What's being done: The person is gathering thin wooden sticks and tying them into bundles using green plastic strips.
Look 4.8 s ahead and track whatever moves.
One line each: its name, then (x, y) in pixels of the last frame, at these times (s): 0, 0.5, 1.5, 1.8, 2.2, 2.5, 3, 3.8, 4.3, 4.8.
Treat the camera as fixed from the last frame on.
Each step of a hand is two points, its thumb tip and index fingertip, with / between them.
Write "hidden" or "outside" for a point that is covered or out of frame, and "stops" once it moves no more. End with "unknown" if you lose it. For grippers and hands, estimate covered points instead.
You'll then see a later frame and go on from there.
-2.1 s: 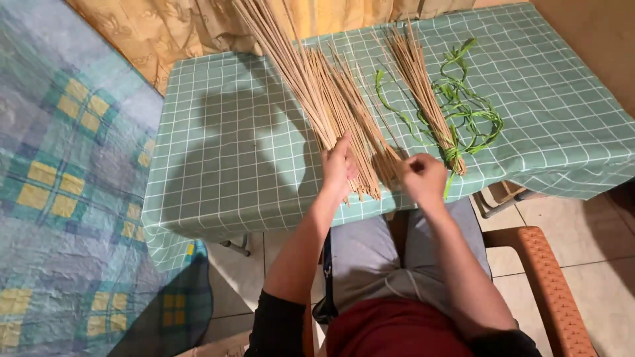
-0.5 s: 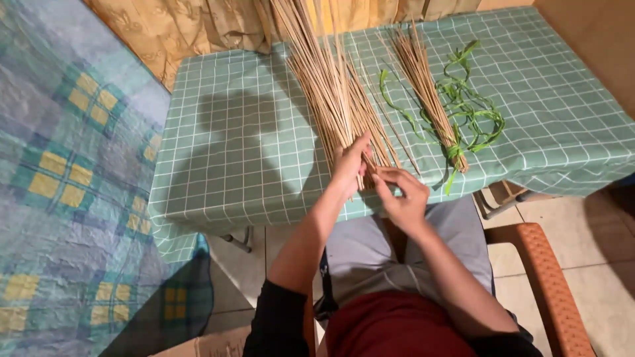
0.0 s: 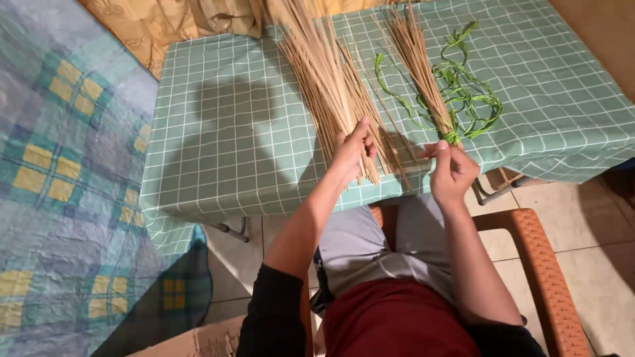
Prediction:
bunch of long wooden sticks: (324, 71) (332, 72) (324, 66) (325, 67) (326, 68) (325, 70) (333, 71) (315, 74) (304, 80) (301, 80)
thin wooden stick: hidden hidden (406, 89) (405, 90) (418, 85) (419, 81) (389, 89) hidden hidden hidden
right hand: (442, 140)/(424, 151) (430, 141)/(422, 151) (429, 150)/(430, 149) (428, 154)/(426, 145) (432, 152)/(431, 138) (434, 150)/(432, 136) (412, 157)/(408, 143) (385, 154)/(377, 149) (390, 130)/(380, 136) (403, 140)/(403, 127)

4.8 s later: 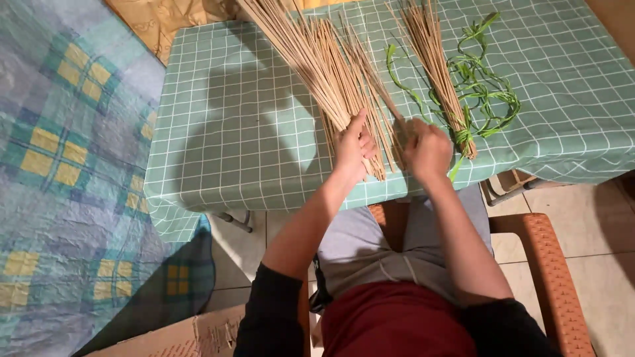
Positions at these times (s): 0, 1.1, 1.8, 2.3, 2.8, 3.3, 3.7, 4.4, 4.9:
bunch of long wooden sticks: (308, 71) (312, 66) (296, 64) (296, 65) (308, 50) (280, 63) (298, 67) (296, 50) (297, 49)
thin wooden stick: hidden hidden (381, 89) (381, 94) (420, 69) hidden hidden hidden hidden
left hand: (365, 108)/(359, 136) (376, 109)/(379, 132) (366, 108)/(357, 135) (362, 112)/(354, 137) (356, 103)/(364, 130) (350, 107)/(359, 129) (371, 118)/(371, 150) (365, 113)/(359, 139) (368, 109)/(353, 126)
right hand: (412, 137)/(413, 123) (378, 160)/(376, 147) (398, 141)/(408, 131) (422, 144)/(424, 144) (438, 135)/(435, 136) (379, 156)/(386, 173) (410, 133)/(387, 136) (420, 144)/(421, 145) (385, 158)/(377, 158)

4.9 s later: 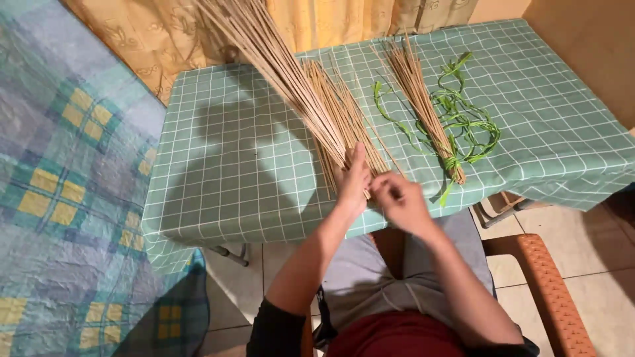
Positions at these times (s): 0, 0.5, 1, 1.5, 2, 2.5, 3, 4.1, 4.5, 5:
bunch of long wooden sticks: (293, 89) (276, 102) (306, 110) (311, 105) (297, 100) (267, 104) (281, 89) (376, 84) (352, 86) (348, 87)
thin wooden stick: hidden hidden (364, 123) (418, 99) hidden hidden hidden hidden hidden hidden
left hand: (360, 140)/(347, 156) (349, 142)/(358, 167) (356, 141)/(360, 170) (354, 141)/(360, 167) (354, 140)/(356, 168) (341, 138)/(352, 160) (354, 143)/(351, 167) (421, 127)/(415, 155) (423, 131)/(412, 155) (390, 146)/(375, 169)
right hand: (379, 185)/(372, 186) (399, 155)/(400, 144) (391, 167)/(395, 166) (435, 163)/(438, 138) (376, 185)/(363, 174) (370, 183)/(363, 179) (393, 182)/(403, 173) (412, 186)/(410, 186) (458, 179)/(435, 172) (403, 153)/(404, 150)

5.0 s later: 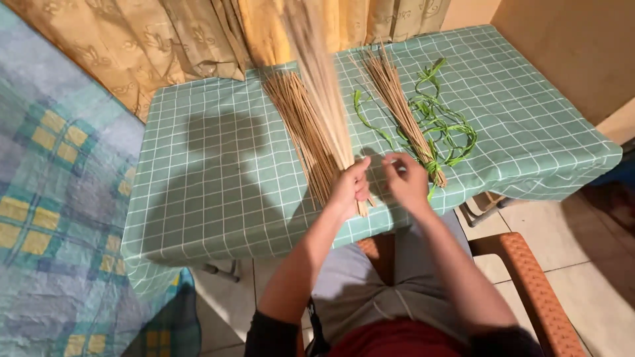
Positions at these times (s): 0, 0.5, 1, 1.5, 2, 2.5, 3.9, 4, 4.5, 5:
bunch of long wooden sticks: (325, 99) (306, 97) (300, 101) (284, 104) (294, 103) (265, 96) (278, 101) (283, 101) (323, 109) (299, 108)
green plastic strip: (369, 126) (376, 120) (373, 52) (333, 164) (347, 151) (339, 175) (356, 195) (351, 180) (364, 182) (362, 201)
left hand: (370, 156)/(358, 179) (357, 154)/(347, 177) (354, 154)/(340, 180) (343, 148)/(354, 158) (347, 154)/(355, 164) (331, 158)/(333, 171) (340, 160)/(344, 172) (342, 163)/(344, 176) (357, 174)/(358, 188) (338, 166)/(338, 182)
right hand: (384, 161)/(385, 158) (392, 134)/(390, 135) (391, 42)/(396, 45) (359, 172)/(355, 178) (395, 157)/(385, 159) (409, 163)/(405, 143) (390, 153)/(397, 135) (367, 168)/(372, 150) (371, 166)/(384, 139) (412, 159)/(416, 152)

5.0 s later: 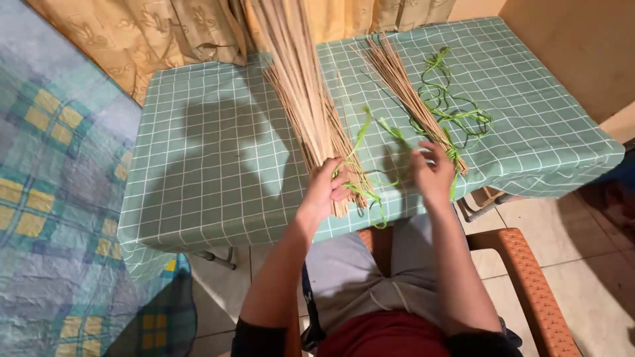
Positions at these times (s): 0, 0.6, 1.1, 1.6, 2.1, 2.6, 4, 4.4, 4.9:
bunch of long wooden sticks: (305, 94) (352, 94) (323, 98) (269, 131) (258, 145) (269, 165) (253, 172) stops
green plastic strip: (365, 192) (375, 194) (404, 202) (385, 183) (390, 161) (409, 158) (361, 164) (354, 161) (367, 167)
left hand: (342, 156)/(342, 171) (372, 175)/(369, 179) (359, 156)/(365, 192) (371, 164)/(363, 183) (359, 173)/(359, 174) (354, 163)/(355, 161) (353, 157)/(355, 157) (342, 147)/(348, 147) (362, 163)/(364, 164)
right hand: (417, 151)/(421, 144) (383, 154)/(374, 166) (414, 157)/(407, 155) (358, 199)/(369, 187) (380, 184)/(379, 176) (430, 152)/(422, 161) (381, 186)/(377, 187) (371, 190)/(362, 187) (385, 192)/(381, 191)

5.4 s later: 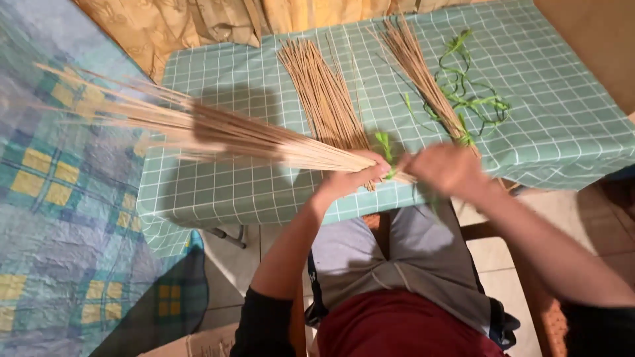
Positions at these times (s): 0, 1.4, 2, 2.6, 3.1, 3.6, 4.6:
bunch of long wooden sticks: (253, 141) (272, 136) (248, 155) (282, 149) (281, 142) (253, 140) (252, 148)
green plastic strip: (390, 169) (386, 172) (367, 151) (368, 151) (379, 172) (373, 151) (347, 147)
left hand: (388, 169)/(388, 165) (377, 168)/(380, 164) (363, 146)/(361, 143) (352, 136)/(366, 134) (370, 160)/(379, 158) (368, 157)/(372, 155) (336, 136)/(336, 137)
right hand: (411, 165)/(420, 169) (391, 162)/(381, 164) (378, 192)/(367, 196) (377, 174)/(377, 176) (388, 150)/(400, 154) (370, 165)/(378, 169) (364, 183)/(360, 186)

